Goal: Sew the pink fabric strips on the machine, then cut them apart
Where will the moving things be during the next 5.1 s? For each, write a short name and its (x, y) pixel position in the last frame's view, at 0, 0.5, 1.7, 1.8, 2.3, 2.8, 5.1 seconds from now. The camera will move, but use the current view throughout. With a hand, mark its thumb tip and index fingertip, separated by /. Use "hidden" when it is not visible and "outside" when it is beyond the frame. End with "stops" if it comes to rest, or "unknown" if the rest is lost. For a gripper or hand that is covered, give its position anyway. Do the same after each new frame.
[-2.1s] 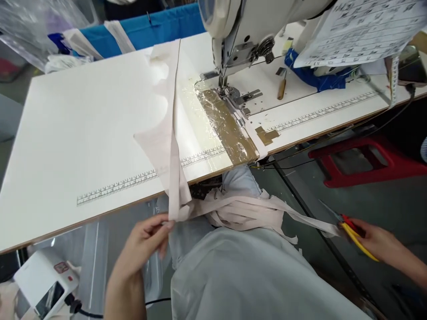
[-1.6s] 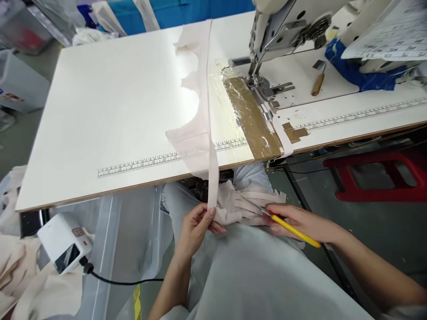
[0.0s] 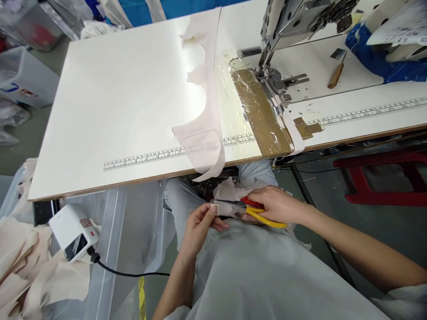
red and yellow scissors: (252, 209) (272, 214) (262, 207) (260, 206) (257, 210) (255, 214) hidden
pink fabric piece with strip: (210, 107) (208, 108) (151, 143) (151, 144) (151, 145) (152, 144) (246, 203)
left hand: (216, 206)/(218, 209) (207, 184)/(208, 187) (226, 204)/(224, 214) (225, 204)/(227, 214) (222, 202)/(222, 213) (224, 204)/(224, 215) (216, 211)/(216, 215)
right hand: (243, 216)/(263, 211) (257, 219)/(279, 216) (251, 216)/(264, 214) (249, 217)/(262, 214) (247, 221)/(265, 214) (245, 222)/(266, 216) unknown

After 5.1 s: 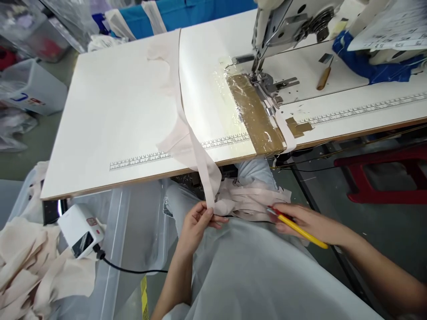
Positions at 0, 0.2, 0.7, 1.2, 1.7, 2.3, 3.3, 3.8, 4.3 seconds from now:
red and yellow scissors: hidden (258, 211) (242, 207) (241, 207) (243, 209) (275, 203) (259, 210) (255, 209) (252, 208)
pink fabric piece with strip: (244, 199) (238, 197) (228, 196) (228, 194) (228, 193) (228, 193) hidden hidden hidden
pink fabric piece with strip: (180, 120) (182, 118) (183, 118) (184, 118) (185, 117) (169, 115) (159, 147) stops
left hand: (215, 206)/(216, 210) (214, 208)/(214, 213) (211, 207)/(214, 212) (213, 207)/(214, 214) (203, 201)/(201, 196) (180, 204)/(179, 205) (227, 200)/(226, 207) stops

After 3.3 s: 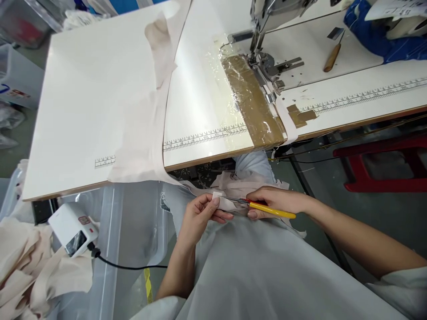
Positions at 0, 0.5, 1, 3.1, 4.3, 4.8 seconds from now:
red and yellow scissors: (256, 205) (252, 204) (249, 204) (313, 209) (247, 203) (245, 202)
pink fabric piece with strip: (145, 142) (146, 141) (146, 141) (249, 197) (231, 189) (229, 189)
pink fabric piece with strip: hidden hidden hidden (185, 100) (196, 96) (196, 99)
left hand: (222, 197)/(221, 204) (222, 196)/(220, 204) (224, 197)/(219, 207) (205, 207)/(206, 211) (214, 200)/(214, 207) (214, 201)/(214, 208)
right hand: (245, 216)/(262, 209) (244, 213)/(263, 204) (240, 212)/(260, 206) (294, 209)/(304, 214) (238, 213)/(257, 204) (235, 213)/(254, 206)

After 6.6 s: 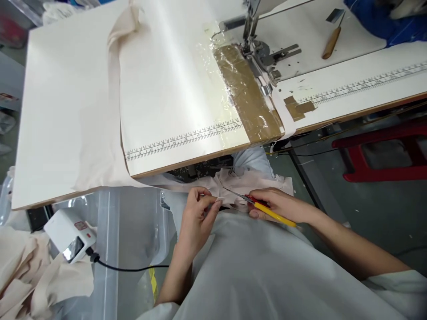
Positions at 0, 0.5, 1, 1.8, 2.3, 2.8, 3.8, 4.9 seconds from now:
red and yellow scissors: (259, 205) (252, 206) (249, 206) (245, 206) (299, 205) (350, 204) (237, 208) (241, 209)
pink fabric piece with strip: (107, 147) (109, 147) (108, 148) (101, 145) (126, 157) (241, 204) (219, 196) (223, 194)
pink fabric piece with strip: hidden hidden hidden hidden hidden (131, 100) (150, 109) (155, 111)
left hand: (220, 200)/(221, 205) (219, 199)/(218, 206) (217, 199)/(215, 207) (223, 196)/(221, 201) (112, 103)/(107, 101) (189, 200)/(192, 204) (202, 214)/(207, 217) (185, 200)/(180, 190)
right hand: (246, 213)/(262, 209) (243, 218)/(261, 209) (240, 216)/(261, 206) (230, 206)/(244, 205) unknown

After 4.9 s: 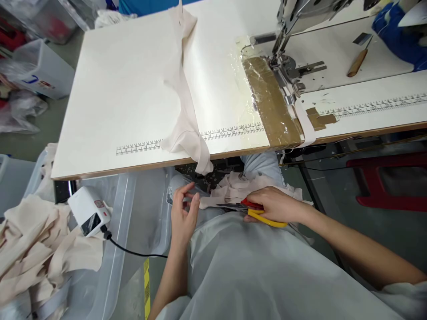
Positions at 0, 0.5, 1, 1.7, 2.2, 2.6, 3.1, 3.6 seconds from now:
red and yellow scissors: (252, 209) (270, 203) (278, 197) (265, 202) (255, 203) (250, 203) (248, 203) (259, 203)
pink fabric piece with strip: (185, 107) (187, 108) (131, 117) (140, 123) (138, 124) (137, 125) (138, 124) (133, 127)
left hand: (200, 192)/(195, 183) (210, 174)/(206, 173) (177, 214)/(177, 215) (228, 194)/(224, 198) (224, 193)/(220, 199) (222, 193)/(220, 199) (223, 195)/(220, 203) (221, 177)/(219, 181)
right hand: (242, 218)/(261, 211) (255, 209)/(275, 204) (261, 202)/(281, 202) (252, 210)/(267, 207) (245, 213)/(262, 210) (241, 210)/(260, 207) (241, 208)/(258, 206) (243, 202)/(254, 206)

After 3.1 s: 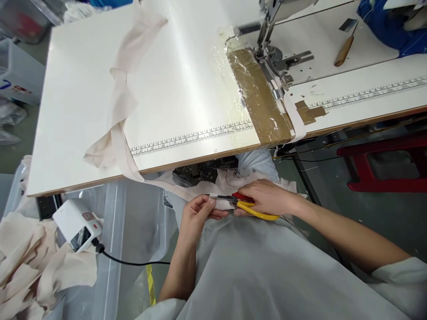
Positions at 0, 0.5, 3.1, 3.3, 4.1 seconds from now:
red and yellow scissors: (242, 203) (253, 202) hidden (317, 213) (234, 198)
pink fabric piece with strip: (115, 132) (108, 136) (256, 204) (251, 201) (221, 191)
pink fabric piece with strip: hidden hidden (156, 109) (164, 111) (167, 115)
left hand: (216, 198)/(214, 205) (211, 181)/(210, 184) (206, 201)/(207, 200) (208, 201)/(209, 201) (201, 203)/(206, 205)

